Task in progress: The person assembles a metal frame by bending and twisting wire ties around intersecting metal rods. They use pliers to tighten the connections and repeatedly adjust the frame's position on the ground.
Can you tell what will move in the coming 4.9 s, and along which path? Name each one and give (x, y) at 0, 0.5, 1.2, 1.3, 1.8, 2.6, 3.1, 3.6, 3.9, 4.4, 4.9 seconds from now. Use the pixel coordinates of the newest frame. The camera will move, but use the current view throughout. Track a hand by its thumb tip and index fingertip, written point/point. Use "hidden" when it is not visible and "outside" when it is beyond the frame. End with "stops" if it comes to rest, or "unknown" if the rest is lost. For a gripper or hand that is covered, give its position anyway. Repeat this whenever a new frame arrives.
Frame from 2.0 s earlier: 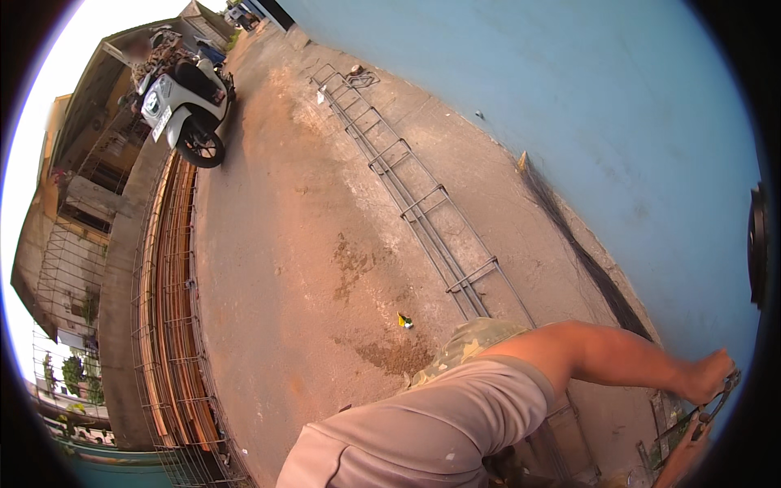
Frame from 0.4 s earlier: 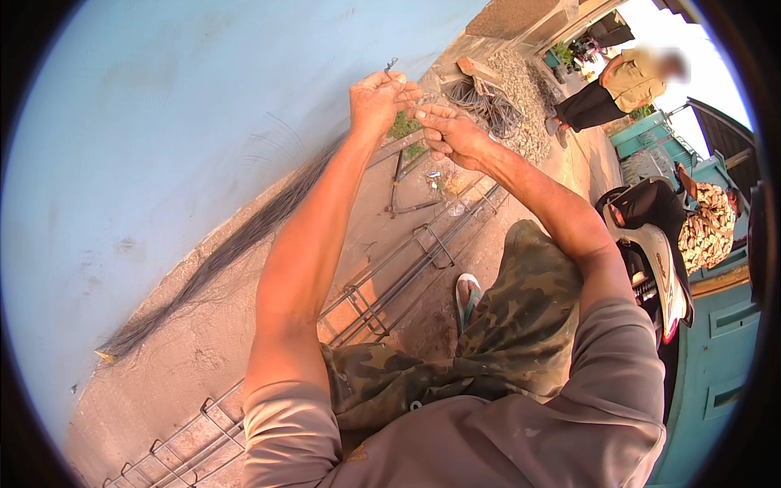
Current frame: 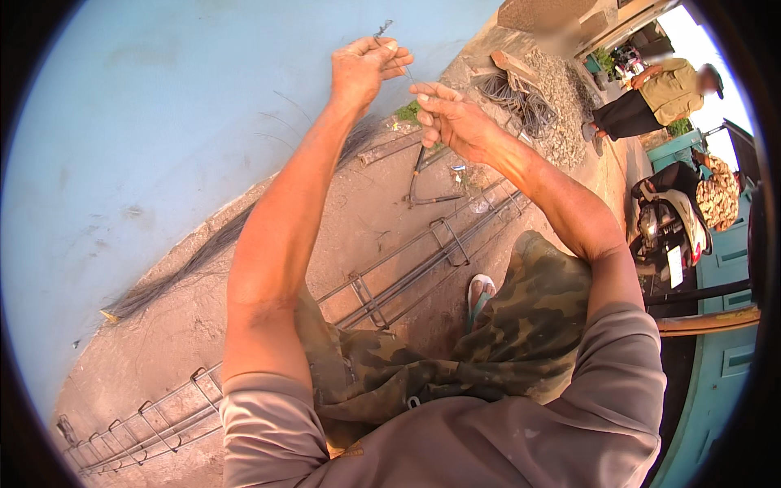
thin piece of tie wire: (393, 59) (367, 50) (489, 158) (488, 163) hidden hidden hidden hidden (480, 192) stops
rectangular steel stirrup: hidden hidden (524, 214) (524, 214) (499, 207) (494, 208) (492, 206) (492, 208) (491, 212) (490, 212) (485, 199)
left hand: (395, 44)/(395, 46) (374, 43)/(378, 46) (491, 147)/(486, 148) (492, 153)/(487, 154) (480, 187)/(467, 178) (481, 191)/(478, 193) (479, 189)/(478, 191) (481, 189)/(478, 191) (480, 190)/(475, 190) (478, 190)/(475, 190) (479, 177)/(469, 183)
right hand: (421, 102)/(410, 98) (456, 119)/(441, 110) (503, 178)/(491, 169) (502, 183)/(491, 174) (509, 221)/(503, 226) (506, 226)/(498, 235) (503, 226)/(496, 235) (508, 219)/(506, 218) (485, 199)/(478, 203) stops

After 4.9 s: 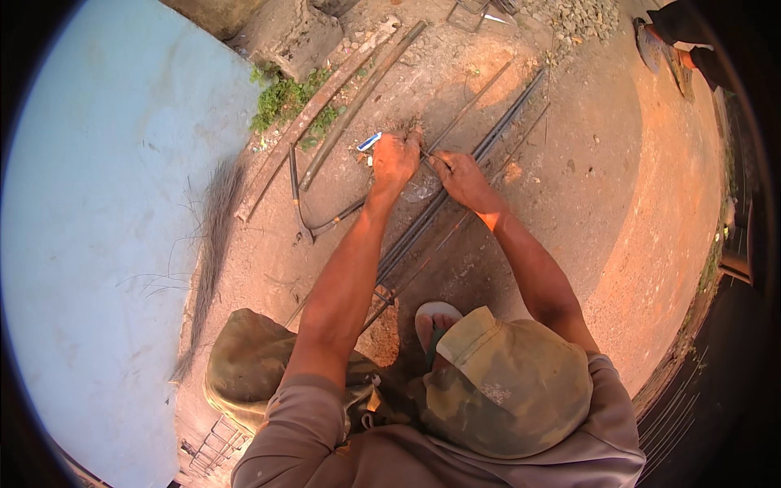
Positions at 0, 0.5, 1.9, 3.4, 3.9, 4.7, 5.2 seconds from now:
long-handled pliers with orange bands: (309, 223) (309, 223) (309, 223) (309, 223) (309, 223) (275, 193) (246, 91)
rectangular steel stirrup: (434, 168) hidden hidden (458, 190) stops
left hand: (418, 132)/(410, 144) (417, 176)/(423, 166) (415, 166)/(413, 159) (436, 161)/(423, 152) (427, 146)/(415, 137) (434, 140)/(424, 131) (418, 153)/(410, 143)
right hand: (432, 163)/(438, 166) (437, 165)/(439, 166) (429, 164)/(432, 166) (452, 136)/(456, 129) (348, 190)/(343, 179) (288, 193)/(293, 168) (286, 114)/(379, 141)

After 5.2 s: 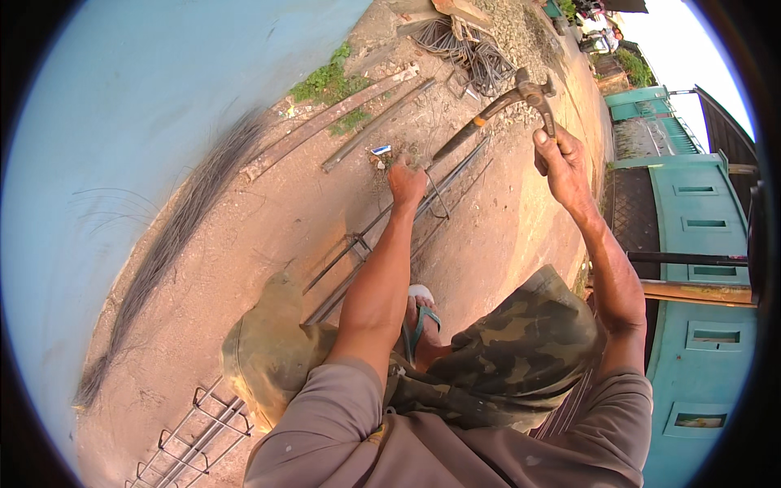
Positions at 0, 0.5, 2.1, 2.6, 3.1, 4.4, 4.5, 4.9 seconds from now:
long-handled pliers with orange bands: (512, 100) hidden hidden (453, 148) (446, 137) (457, 132) (456, 133) (450, 131)
left hand: (423, 165)/(413, 157) (418, 96)/(404, 96) (437, 156)/(427, 160) (421, 159)/(415, 165) (421, 155)/(421, 163) (462, 152)/(452, 144) (466, 150)/(450, 140) (461, 148)/(450, 149)
right hand: (537, 130)/(540, 154) (418, 84)/(411, 95) (540, 98)/(525, 85) (465, 140)/(456, 137) (455, 130)/(441, 128) (474, 116)/(467, 112) (474, 120)/(472, 116) (458, 128)/(445, 116)

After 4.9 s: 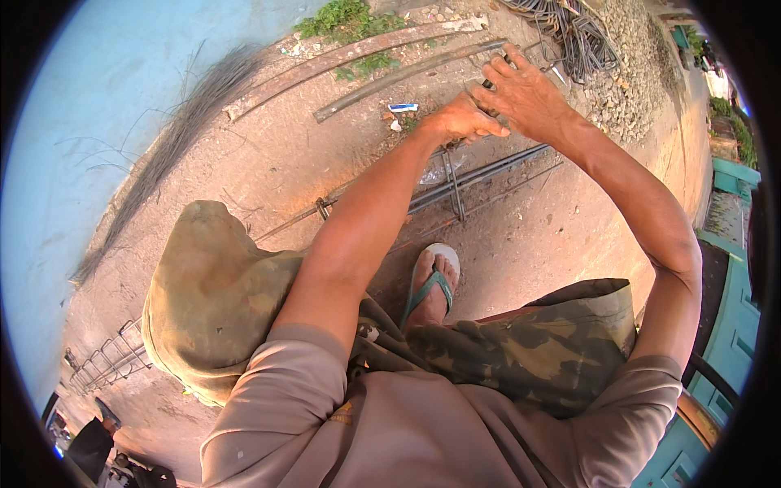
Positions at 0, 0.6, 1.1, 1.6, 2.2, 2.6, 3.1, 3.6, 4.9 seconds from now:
long-handled pliers with orange bands: (488, 104) (492, 105) (505, 119) (507, 115) (499, 115) (496, 112) (497, 116) (519, 140) (502, 113)
left hand: (506, 133)/(491, 130) (508, 125)/(494, 122) (514, 136)/(496, 124) (518, 136)/(504, 116) (520, 139)/(510, 120) (507, 136)/(498, 123) (503, 137)/(496, 120) (512, 151)/(507, 108) (507, 133)/(478, 94)
right hand: (502, 103)/(485, 82) (507, 92)/(495, 85) (532, 113)/(529, 110) (525, 117)/(522, 108) (522, 120)/(508, 104) (514, 103)/(502, 86) (522, 116)/(522, 102) (528, 147)/(542, 144) (525, 108)/(509, 85)

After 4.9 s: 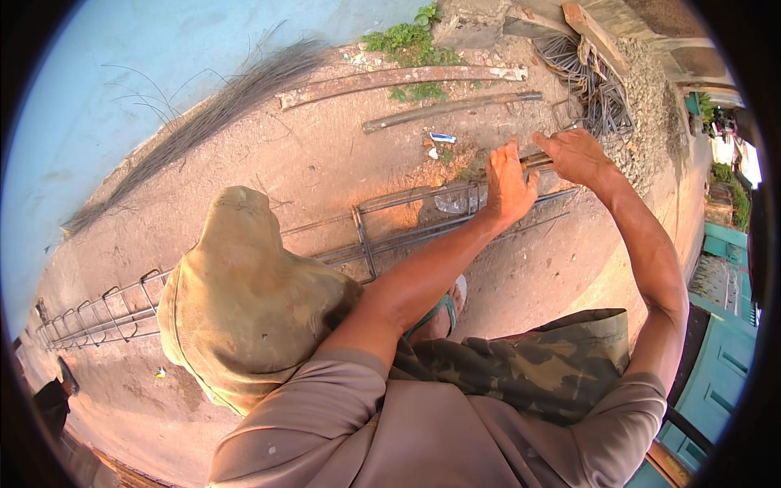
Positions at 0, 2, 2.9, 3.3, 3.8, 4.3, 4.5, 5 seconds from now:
long-handled pliers with orange bands: (531, 162) (545, 152) (554, 145) (540, 147) (548, 162) (537, 149) (542, 157) (544, 150)
left hand: (532, 180)/(514, 141) (543, 187)/(526, 148) (546, 173)/(536, 166) (534, 177)/(523, 169) (538, 182)/(538, 150) (540, 171)/(529, 156) (547, 176)/(530, 167) (509, 123)/(493, 115)
right hand: (552, 161)/(542, 138) (560, 148)/(552, 136) (565, 142)/(554, 122) (544, 145)/(538, 121) (570, 181)/(574, 169) (555, 144)/(553, 139) (563, 164)/(559, 152) (578, 173)/(586, 174)

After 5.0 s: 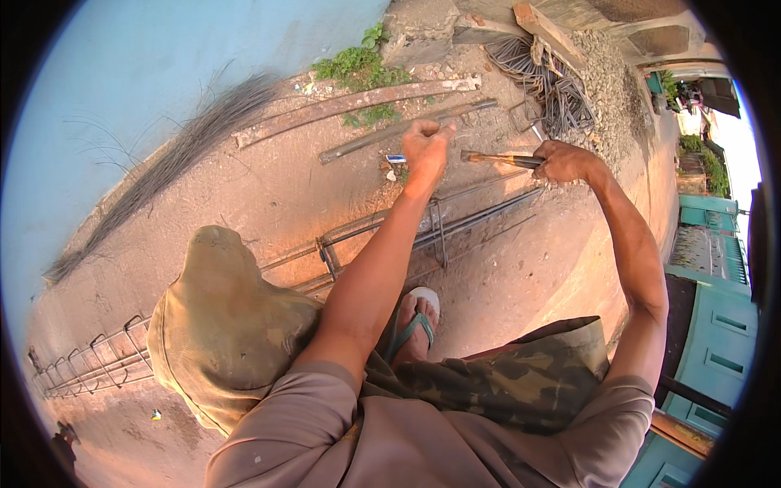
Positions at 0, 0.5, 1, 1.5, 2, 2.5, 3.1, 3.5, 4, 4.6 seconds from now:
long-handled pliers with orange bands: (503, 159) (479, 134) (467, 127) (442, 129) (421, 149) stops
thin piece of tie wire: (437, 132) (437, 128) (425, 126) (408, 119) hidden hidden hidden (367, 111) (397, 115) (479, 124)
left hand: (466, 137)/(450, 130) (440, 121)/(447, 129) (423, 121)/(434, 127) (412, 116)/(425, 123) (419, 137)/(430, 141) (413, 105)/(423, 109) (359, 92)/(373, 94) (342, 92)/(355, 97) (367, 94)/(384, 91) (464, 106)/(475, 111)
right hand: (539, 178)/(548, 178) (505, 157)/(515, 132) (497, 149)/(488, 113) (492, 150)/(481, 130) (494, 146)/(498, 152) (495, 123)/(488, 116) (449, 109)/(443, 105) (438, 116)/(428, 112) (471, 148)/(457, 145) (496, 154)/(493, 129)

